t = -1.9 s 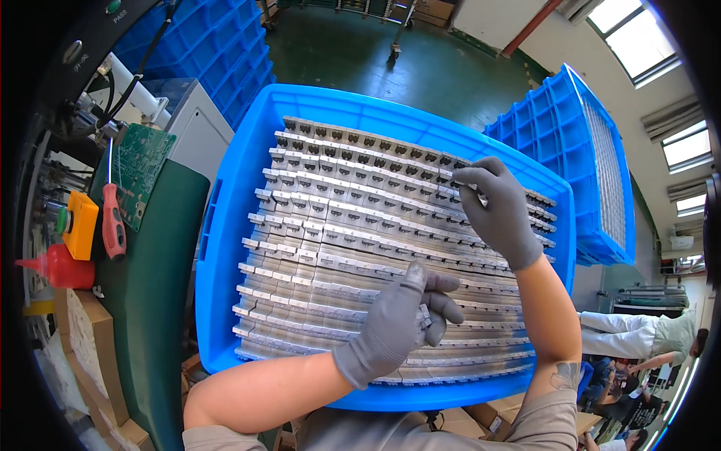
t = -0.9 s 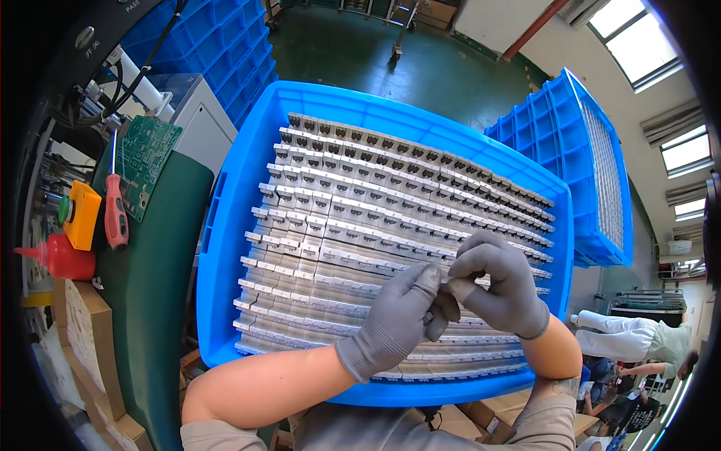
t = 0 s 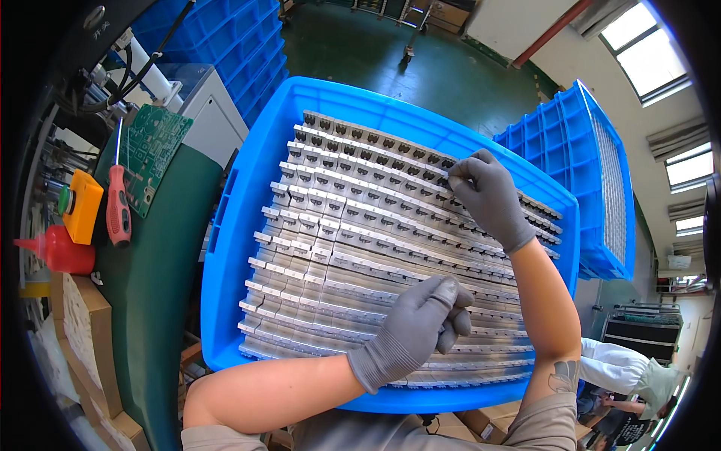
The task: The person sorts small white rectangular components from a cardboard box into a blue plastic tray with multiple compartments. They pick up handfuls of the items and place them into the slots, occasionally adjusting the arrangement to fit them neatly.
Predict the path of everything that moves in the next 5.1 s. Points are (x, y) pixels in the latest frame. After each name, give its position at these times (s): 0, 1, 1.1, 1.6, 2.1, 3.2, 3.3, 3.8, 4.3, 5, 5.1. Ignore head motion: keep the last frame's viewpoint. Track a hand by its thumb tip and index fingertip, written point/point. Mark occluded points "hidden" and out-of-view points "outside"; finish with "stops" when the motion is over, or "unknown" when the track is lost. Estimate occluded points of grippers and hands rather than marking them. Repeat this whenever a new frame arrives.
small white rectangular component: hidden hidden (447, 295) (455, 191) (435, 173) hidden hidden hidden hidden hidden hidden
small white rectangular component: hidden hidden hidden hidden hidden hidden hidden (450, 310) (473, 240) (488, 177) (487, 177)
left hand: (449, 278)/(467, 303) (432, 261)/(463, 292) (437, 264)/(463, 297) (445, 271)/(465, 301) (448, 275)/(467, 303) (429, 261)/(463, 301) (429, 261)/(462, 300) (440, 265)/(467, 302) (447, 272)/(461, 291) stops
right hand: (456, 181)/(455, 177) (453, 305)/(455, 294) (455, 299)/(456, 289) (458, 197)/(460, 193) (443, 174)/(444, 171) (447, 329)/(446, 316) (447, 329)/(447, 317) (462, 317)/(469, 307) (493, 252)/(497, 248) (495, 179)/(495, 178) (497, 178)/(495, 176)

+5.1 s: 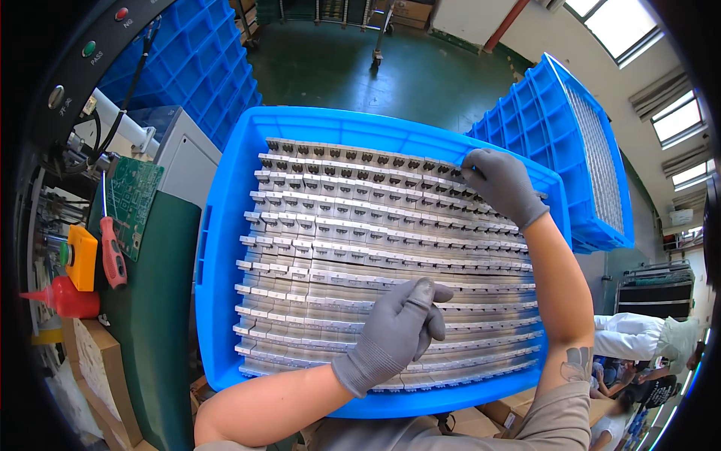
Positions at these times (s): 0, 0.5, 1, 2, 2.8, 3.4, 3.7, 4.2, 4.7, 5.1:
small white rectangular component: hidden hidden hidden hidden (436, 301) (441, 295) (463, 238) (453, 165) stops
left hand: (423, 279)/(446, 299) (423, 279)/(446, 298) (426, 280)/(448, 301) (410, 270)/(448, 295) (409, 269)/(450, 298) (429, 281)/(445, 294) (430, 282)/(443, 293) (436, 287)/(448, 298) stops
right hand: (470, 170)/(468, 168) (474, 177)/(467, 171) (463, 168)/(466, 163) (485, 192)/(470, 176) (442, 308)/(443, 295) (443, 305)/(446, 295) (471, 236)/(474, 229) (460, 166)/(462, 163) (455, 164)/(459, 164) (454, 164)/(460, 164)

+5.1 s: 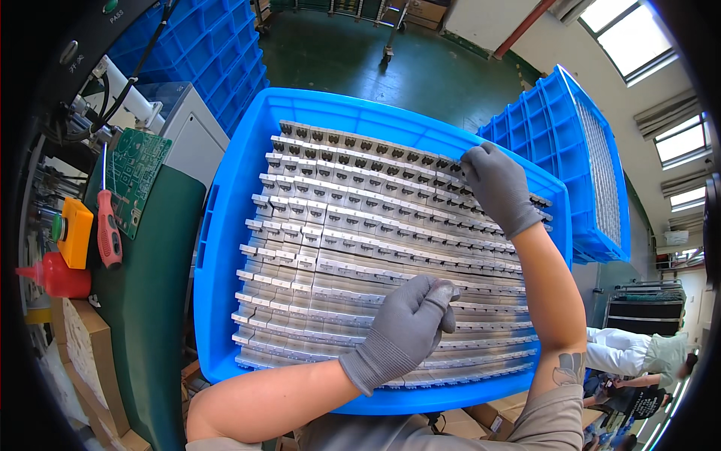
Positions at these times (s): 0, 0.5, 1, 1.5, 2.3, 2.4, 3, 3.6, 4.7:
left hand: (446, 287)/(454, 298) (446, 287)/(455, 298) (447, 287)/(455, 299) (436, 273)/(450, 288) (431, 266)/(444, 277) (430, 267)/(444, 277) (431, 269)/(445, 279) (429, 266)/(445, 279) (407, 252)/(442, 276)
right hand: (465, 164)/(471, 165) (477, 176)/(468, 163) (481, 183)/(464, 168) (481, 182)/(468, 169) (470, 166)/(468, 166) (466, 165)/(464, 165) (454, 158)/(454, 162) (457, 163)/(455, 158) (458, 215)/(463, 203)

